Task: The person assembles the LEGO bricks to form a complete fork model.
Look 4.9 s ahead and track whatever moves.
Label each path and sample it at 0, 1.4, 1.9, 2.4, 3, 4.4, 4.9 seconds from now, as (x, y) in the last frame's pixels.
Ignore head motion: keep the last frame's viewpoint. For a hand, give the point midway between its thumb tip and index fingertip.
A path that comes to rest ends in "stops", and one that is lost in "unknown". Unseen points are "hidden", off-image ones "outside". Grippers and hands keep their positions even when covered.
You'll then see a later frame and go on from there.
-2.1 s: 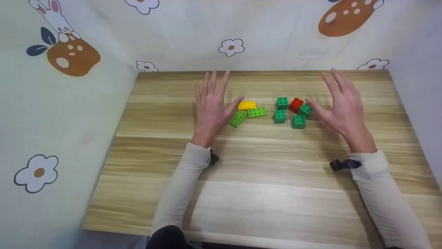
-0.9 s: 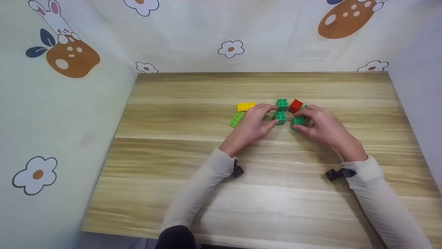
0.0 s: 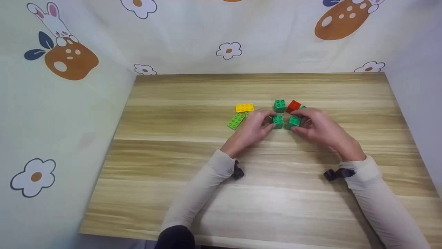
green square brick: (278, 122) (273, 131) stops
green square brick: (294, 122) (279, 126) stops
left hand: (274, 123) (270, 131) stops
right hand: (289, 125) (275, 129) stops

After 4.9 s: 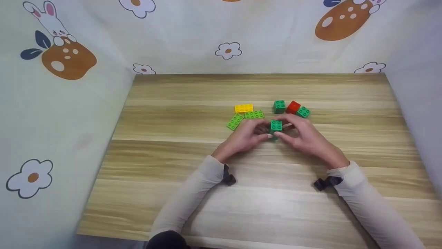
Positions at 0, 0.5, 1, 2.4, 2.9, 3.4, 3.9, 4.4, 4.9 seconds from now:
green square brick: (275, 133) (274, 132) (269, 112) (266, 103) stops
green square brick: (276, 127) (276, 125) (268, 103) (267, 94) stops
lime green flat brick: (235, 122) (235, 122) hidden hidden (235, 121) (237, 121) (252, 129) (254, 131) (254, 131)
lime green flat brick: (254, 115) (254, 115) (254, 115) (254, 115) (254, 116) (256, 119) (272, 129) stops
left hand: (269, 133) (270, 131) (264, 111) (246, 107) (235, 122) (236, 124) (249, 132) stops
right hand: (271, 130) (273, 129) (274, 130) (260, 124) (255, 119) (258, 122) (274, 132) stops

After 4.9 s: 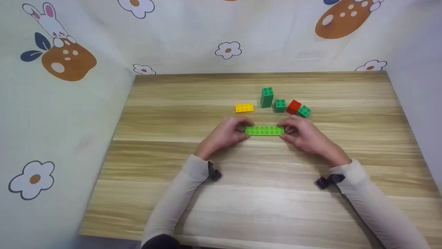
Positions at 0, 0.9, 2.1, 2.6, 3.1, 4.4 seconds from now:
green square brick: (304, 111) (303, 115) (294, 118) (286, 125) (281, 127) (280, 127)
right hand: (277, 134) (290, 117) (291, 119) (281, 127) (277, 129) (275, 130)

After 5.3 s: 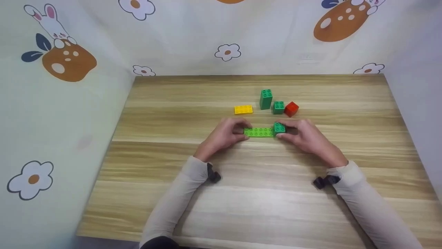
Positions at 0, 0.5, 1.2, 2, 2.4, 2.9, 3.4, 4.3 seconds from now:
red square brick: (291, 109) (291, 109) (291, 109) (292, 108) (292, 109) (291, 108) (285, 107) (270, 119)
right hand: (273, 132) (274, 132) (272, 131) (290, 110) (289, 111) (289, 109) (283, 108) (268, 121)

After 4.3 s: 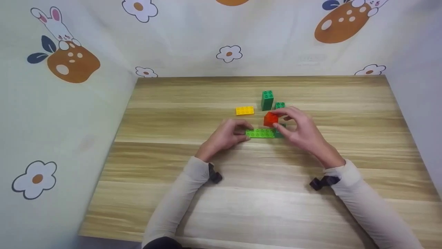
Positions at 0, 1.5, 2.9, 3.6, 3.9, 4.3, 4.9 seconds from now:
red square brick: (271, 120) (265, 129) stops
right hand: (269, 122) (263, 132) (263, 133) (263, 132) (263, 130) (275, 116) (279, 109)

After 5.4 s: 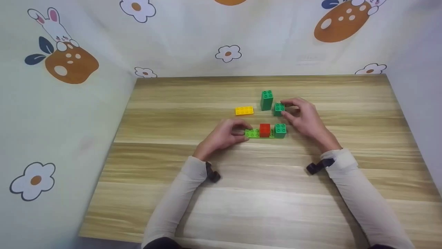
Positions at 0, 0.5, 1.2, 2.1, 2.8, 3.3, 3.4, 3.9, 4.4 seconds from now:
green square brick: (279, 109) (278, 109) (268, 114) (254, 125) (250, 129) stops
right hand: (278, 111) (278, 110) (267, 116) (253, 127) (249, 130) stops

